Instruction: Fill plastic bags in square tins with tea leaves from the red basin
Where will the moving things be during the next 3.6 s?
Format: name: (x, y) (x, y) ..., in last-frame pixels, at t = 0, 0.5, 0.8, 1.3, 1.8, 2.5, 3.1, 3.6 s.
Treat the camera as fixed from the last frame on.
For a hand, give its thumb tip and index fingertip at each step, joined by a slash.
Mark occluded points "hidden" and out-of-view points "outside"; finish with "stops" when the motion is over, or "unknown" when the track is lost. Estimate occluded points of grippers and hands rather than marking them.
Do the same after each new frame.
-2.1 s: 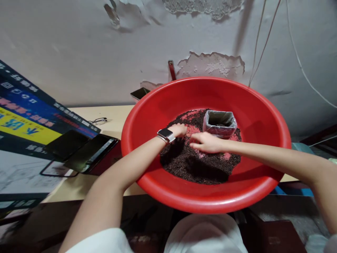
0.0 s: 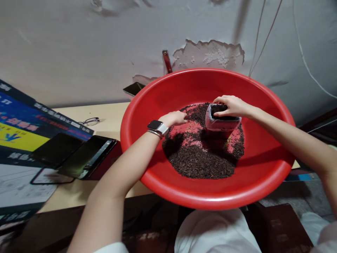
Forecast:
left hand: (187, 122)/(186, 120) (203, 155)/(200, 150) (198, 177)/(207, 162) (208, 165)/(215, 155) (231, 113)/(229, 106) (226, 177)/(229, 164) (217, 173)/(226, 161) (229, 115)/(230, 102)
right hand: (215, 111)/(213, 103) (220, 99)/(219, 103) (225, 93)/(225, 98) (233, 84)/(230, 89) (234, 83)/(230, 88) (228, 89)/(226, 94) (230, 88)/(227, 93) (232, 87)/(228, 91)

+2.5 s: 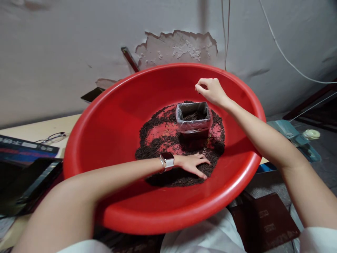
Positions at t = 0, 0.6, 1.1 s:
left hand: (204, 181)/(210, 165) (193, 179)/(205, 163) (197, 115)/(199, 100)

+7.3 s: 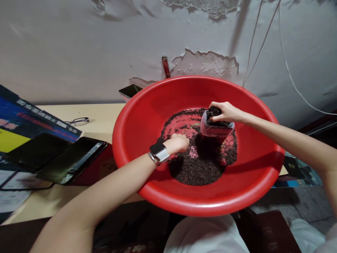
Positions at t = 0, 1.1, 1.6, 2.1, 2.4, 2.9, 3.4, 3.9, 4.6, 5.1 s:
clear plastic bag: (216, 125) (216, 125) (215, 124) (216, 117) (218, 109) (218, 109) (219, 109) stops
left hand: (184, 150)/(186, 150) (198, 139)/(197, 140) (205, 116)/(204, 127) (204, 110)/(201, 111) (201, 104)/(197, 104) (206, 113)/(199, 118) (202, 97)/(197, 104) (197, 90)/(193, 98) (201, 99)/(199, 105) (201, 99)/(199, 104)
right hand: (211, 121)/(207, 112) (228, 103)/(227, 106) unknown

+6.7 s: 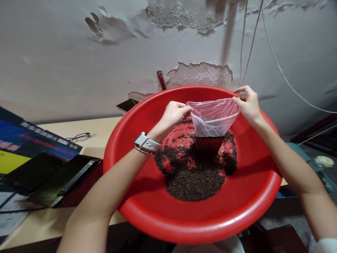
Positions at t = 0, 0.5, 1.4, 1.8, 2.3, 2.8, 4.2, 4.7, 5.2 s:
clear plastic bag: (213, 118) (213, 118) (214, 125) (215, 121) (217, 121) (215, 123) (211, 122) (202, 118) (209, 127)
left hand: (191, 110)/(189, 116) (192, 110)/(189, 116) (201, 144)/(203, 150) (199, 131)/(198, 132) (197, 121)/(199, 125) (196, 120)/(199, 121) (209, 144)/(212, 125) unknown
right hand: (233, 98)/(233, 93) (233, 99)/(234, 94) (230, 141)/(225, 149) (223, 173)/(218, 175) (201, 173)/(203, 162) (201, 172)/(200, 171) (213, 141)/(207, 123) (199, 112)/(201, 120) (211, 126)/(202, 129)

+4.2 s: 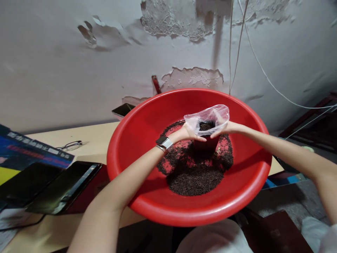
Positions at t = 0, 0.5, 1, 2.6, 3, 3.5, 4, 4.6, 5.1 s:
clear plastic bag: (207, 121) (199, 118) (205, 126) (218, 130) (212, 132) hidden hidden hidden hidden
black square tin lid: hidden hidden (294, 166) (277, 138) (222, 120) (212, 128) (211, 128) (211, 128) (208, 124)
right hand: (210, 138)/(204, 122) (196, 113)/(197, 120) (207, 125)/(199, 128) (272, 142)/(271, 141) (222, 109)/(219, 113) (217, 116)/(220, 121) (213, 116)/(213, 123) (205, 132)/(204, 119) (210, 133)/(203, 115)

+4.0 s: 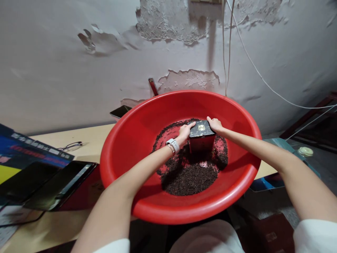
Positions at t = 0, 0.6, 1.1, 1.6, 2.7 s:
red square tea tin: (202, 141) (202, 141) (199, 135) (286, 67) (271, 185)
black square tin lid: (202, 129) (201, 129) (198, 124) (329, 62) (275, 182)
left hand: (197, 122)/(193, 127) (193, 122)/(190, 127) (185, 122)/(187, 114) (212, 138)/(211, 132) (238, 203)/(255, 180)
right hand: (208, 117)/(208, 123) (199, 133)/(199, 120) (204, 134)/(197, 116) (287, 71)/(327, 62) (266, 185)/(280, 181)

